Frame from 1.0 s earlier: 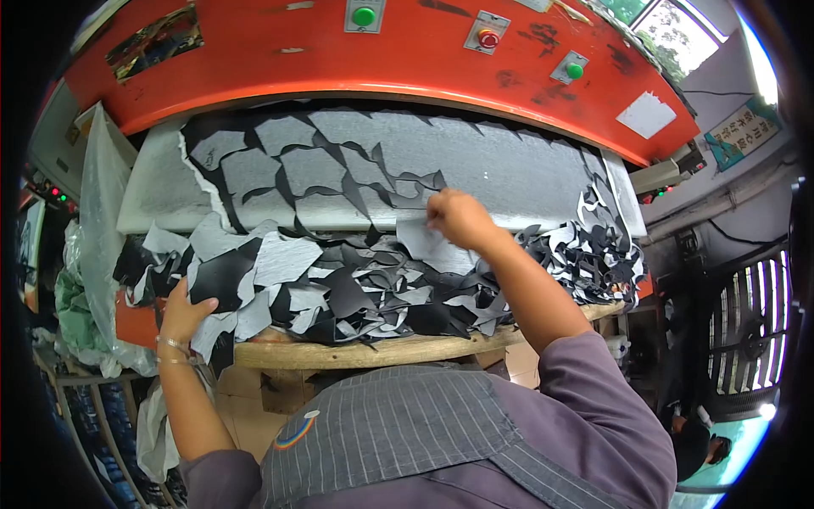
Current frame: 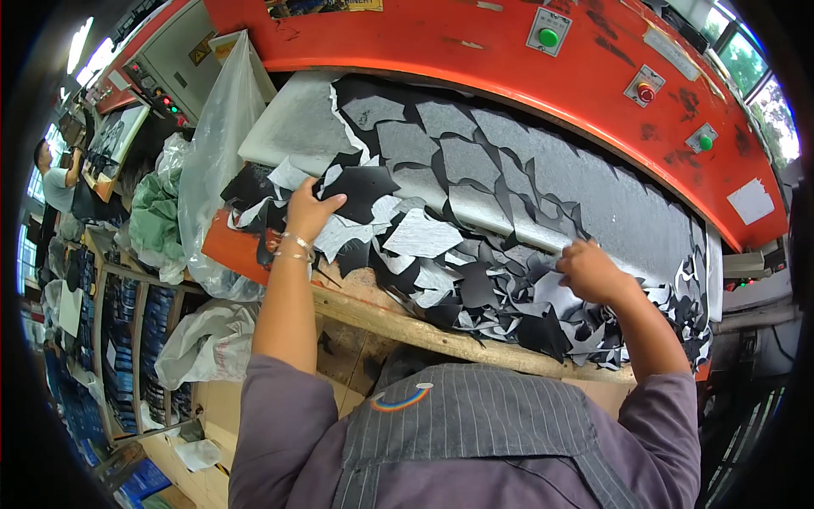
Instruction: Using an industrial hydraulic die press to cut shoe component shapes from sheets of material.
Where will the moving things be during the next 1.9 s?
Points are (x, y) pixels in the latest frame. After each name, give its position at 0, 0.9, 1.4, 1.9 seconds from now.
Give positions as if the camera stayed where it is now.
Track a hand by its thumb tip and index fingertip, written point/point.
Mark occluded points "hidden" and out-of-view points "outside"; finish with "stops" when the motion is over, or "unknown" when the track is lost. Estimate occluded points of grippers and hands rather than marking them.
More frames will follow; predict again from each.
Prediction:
bunch of black and grey fabric scraps: (357, 200) (322, 176) (247, 263) (329, 425)
stack of grey cut fabric pieces: (558, 293) (443, 246) (425, 242) (465, 215)
left hand: (344, 199)/(318, 179) (307, 179)/(296, 174) (230, 279)/(236, 267) (318, 441)/(318, 428)
right hand: (566, 283)/(561, 274) (455, 239)/(448, 208) (419, 234)/(401, 215) (488, 204)/(470, 181)

